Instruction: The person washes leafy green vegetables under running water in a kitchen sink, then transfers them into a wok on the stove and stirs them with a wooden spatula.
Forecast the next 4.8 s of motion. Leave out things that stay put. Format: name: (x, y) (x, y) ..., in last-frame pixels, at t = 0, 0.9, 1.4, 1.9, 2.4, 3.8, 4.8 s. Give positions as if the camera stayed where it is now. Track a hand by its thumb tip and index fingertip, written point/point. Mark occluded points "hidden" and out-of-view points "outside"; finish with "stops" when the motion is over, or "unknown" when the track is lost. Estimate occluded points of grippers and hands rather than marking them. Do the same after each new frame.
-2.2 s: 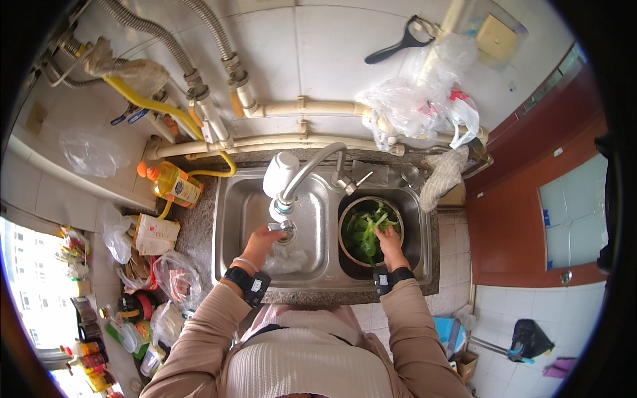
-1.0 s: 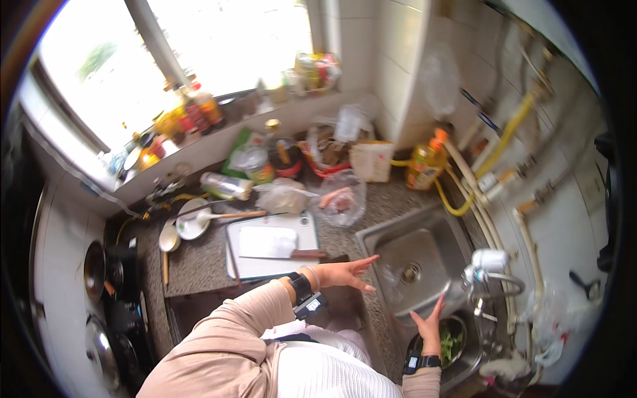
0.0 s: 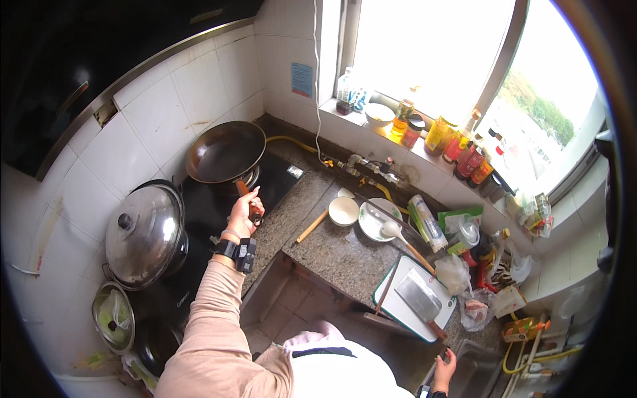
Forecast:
dark wok with wooden handle: (226, 153) (478, 359) outside (479, 397) (474, 396) stops
left hand: (255, 190)/(259, 189) (406, 387)/(406, 377) outside (434, 394)/(436, 389) (433, 387)/(435, 381) (424, 383)/(427, 376) (427, 387)/(431, 380)
right hand: (439, 359)/(449, 350) outside outside outside outside unknown

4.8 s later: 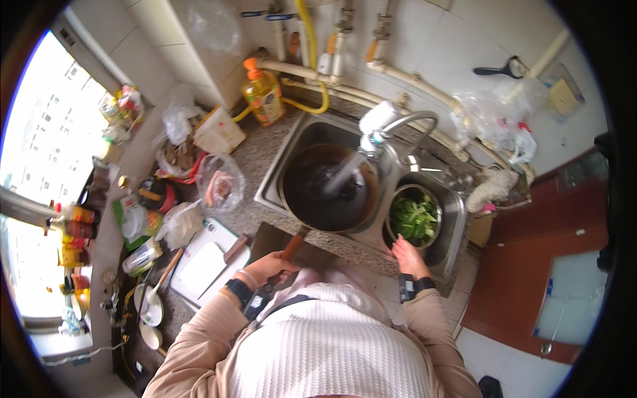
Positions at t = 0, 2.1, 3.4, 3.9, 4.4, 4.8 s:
dark wok with wooden handle: (328, 188) (328, 188) (340, 177) (335, 176) (332, 186) (332, 188)
left hand: (301, 268)/(292, 264) (298, 268)/(289, 265) (311, 261)/(303, 257) (308, 264)/(300, 259) (306, 269)/(298, 265) (305, 271)/(295, 267)

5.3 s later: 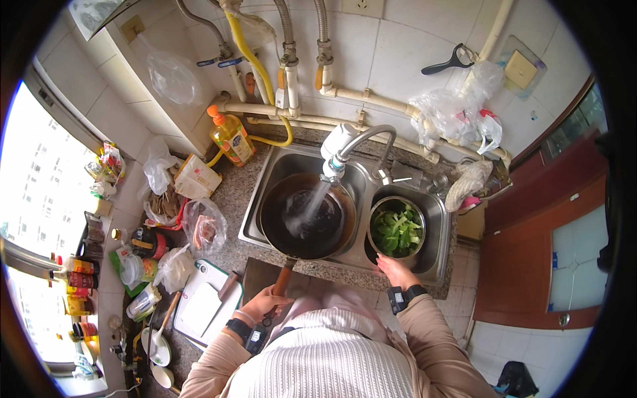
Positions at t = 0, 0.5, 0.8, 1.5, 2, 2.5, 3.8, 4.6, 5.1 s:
dark wok with wooden handle: (307, 217) (307, 217) (305, 218) (307, 221) (243, 266) (155, 396) outside stops
left hand: (293, 300)/(284, 297) (292, 301)/(284, 296) (293, 302)/(284, 298) (304, 317)/(295, 311) (289, 366)/(280, 365) outside outside outside outside
right hand: (381, 256)/(376, 255) (380, 252)/(377, 254) (392, 191)/(404, 189) (406, 172)/(405, 167) (373, 215)/(370, 211) (246, 306)/(242, 305) (195, 382)/(196, 382) outside outside

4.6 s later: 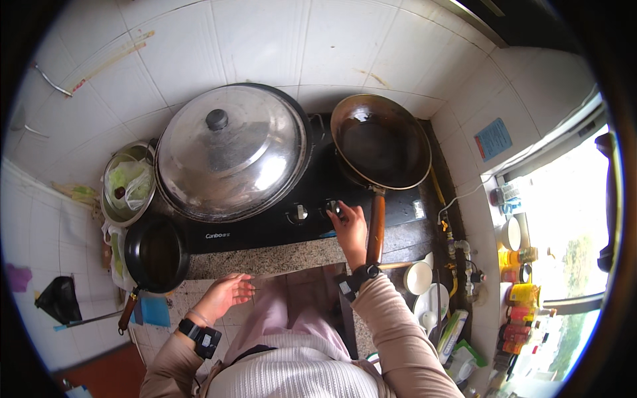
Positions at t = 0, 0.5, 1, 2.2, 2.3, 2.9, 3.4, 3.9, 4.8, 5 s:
left hand: (240, 275)/(252, 278) (241, 287)/(254, 288) (245, 286)/(256, 286) (244, 288)/(255, 288) (244, 289)/(255, 288) (241, 291)/(252, 289) (240, 290)/(251, 288) (249, 281)/(260, 282) (263, 270)/(271, 275) (302, 266)/(301, 271)
right hand: (331, 214)/(341, 206) (334, 210)/(342, 206) (339, 210)/(344, 201) (344, 209)/(349, 200) (344, 209)/(349, 200) (344, 208)/(348, 200) (346, 206)/(352, 194) (340, 218)/(346, 204) (374, 246)/(376, 247) (404, 334)/(397, 338)

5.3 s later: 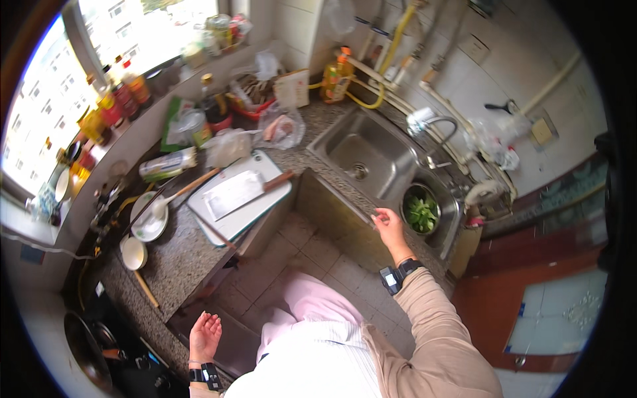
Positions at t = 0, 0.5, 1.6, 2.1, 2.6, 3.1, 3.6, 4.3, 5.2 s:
stainless steel bowl: (421, 210) (417, 215) (419, 216) (259, 255) (58, 336) (75, 386) hidden hidden (78, 391)
pile of leafy greens: (421, 214) (421, 214) (413, 223) (265, 245) (82, 306) (89, 383) (92, 393) outside (94, 396)
handful of leafy greens: hidden hidden hidden hidden hidden hidden hidden (85, 347) (63, 360)
left hand: (204, 313)/(208, 315) (305, 266)/(307, 266) (337, 239)/(332, 235) (245, 290)/(233, 271) (97, 360)/(98, 362) outside outside outside outside
right hand: (372, 217)/(375, 214) (416, 240)/(418, 244) (428, 243)/(428, 247) (309, 233)/(309, 234) (65, 255)/(75, 249) (86, 369)/(74, 384) (72, 377)/(70, 383) (88, 336)/(85, 336) (91, 377)/(87, 395)

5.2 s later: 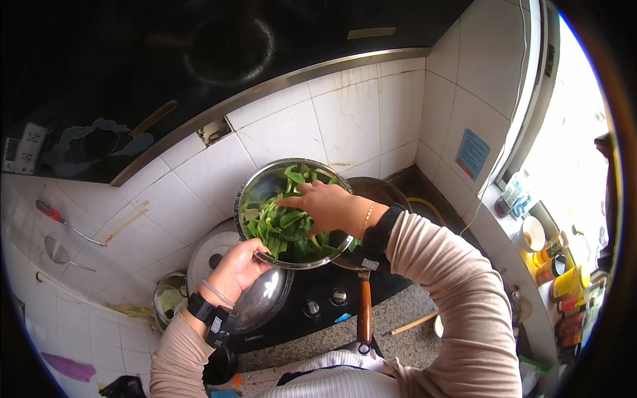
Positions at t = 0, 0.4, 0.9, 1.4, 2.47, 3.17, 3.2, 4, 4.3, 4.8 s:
stainless steel bowl: (295, 214) (296, 220) (278, 212) (295, 216) (274, 214) (275, 214) (277, 215) (296, 222) (294, 214) (276, 208)
pile of leafy greens: (287, 227) (294, 228) (278, 219) (292, 233) (276, 221) (275, 221) (276, 221) (295, 240) (297, 233) (286, 217)
handful of leafy greens: hidden (290, 184) (354, 204) hidden (358, 228) hidden hidden hidden hidden hidden
handful of leafy greens: hidden hidden hidden hidden (357, 185) (367, 198) (367, 200) (358, 203) stops
handful of leafy greens: hidden hidden hidden hidden hidden hidden hidden (294, 229) (281, 202) (352, 160)
left hand: (262, 246)/(263, 246) (260, 251)/(265, 249) (244, 247)/(246, 248) (259, 249)/(267, 245) (240, 246)/(244, 246) (240, 248)/(245, 246) (240, 249)/(246, 247) (263, 251)/(271, 246) (259, 248)/(266, 238) (244, 242)/(247, 238)
right hand: (316, 228)/(286, 200) (310, 180)/(293, 167) (354, 211)/(367, 203) (314, 220)/(284, 218) (376, 200)/(376, 179) (375, 196)/(380, 185) (375, 194)/(380, 182) (320, 226)/(281, 216) (312, 196)/(287, 186) (373, 179)/(371, 161)

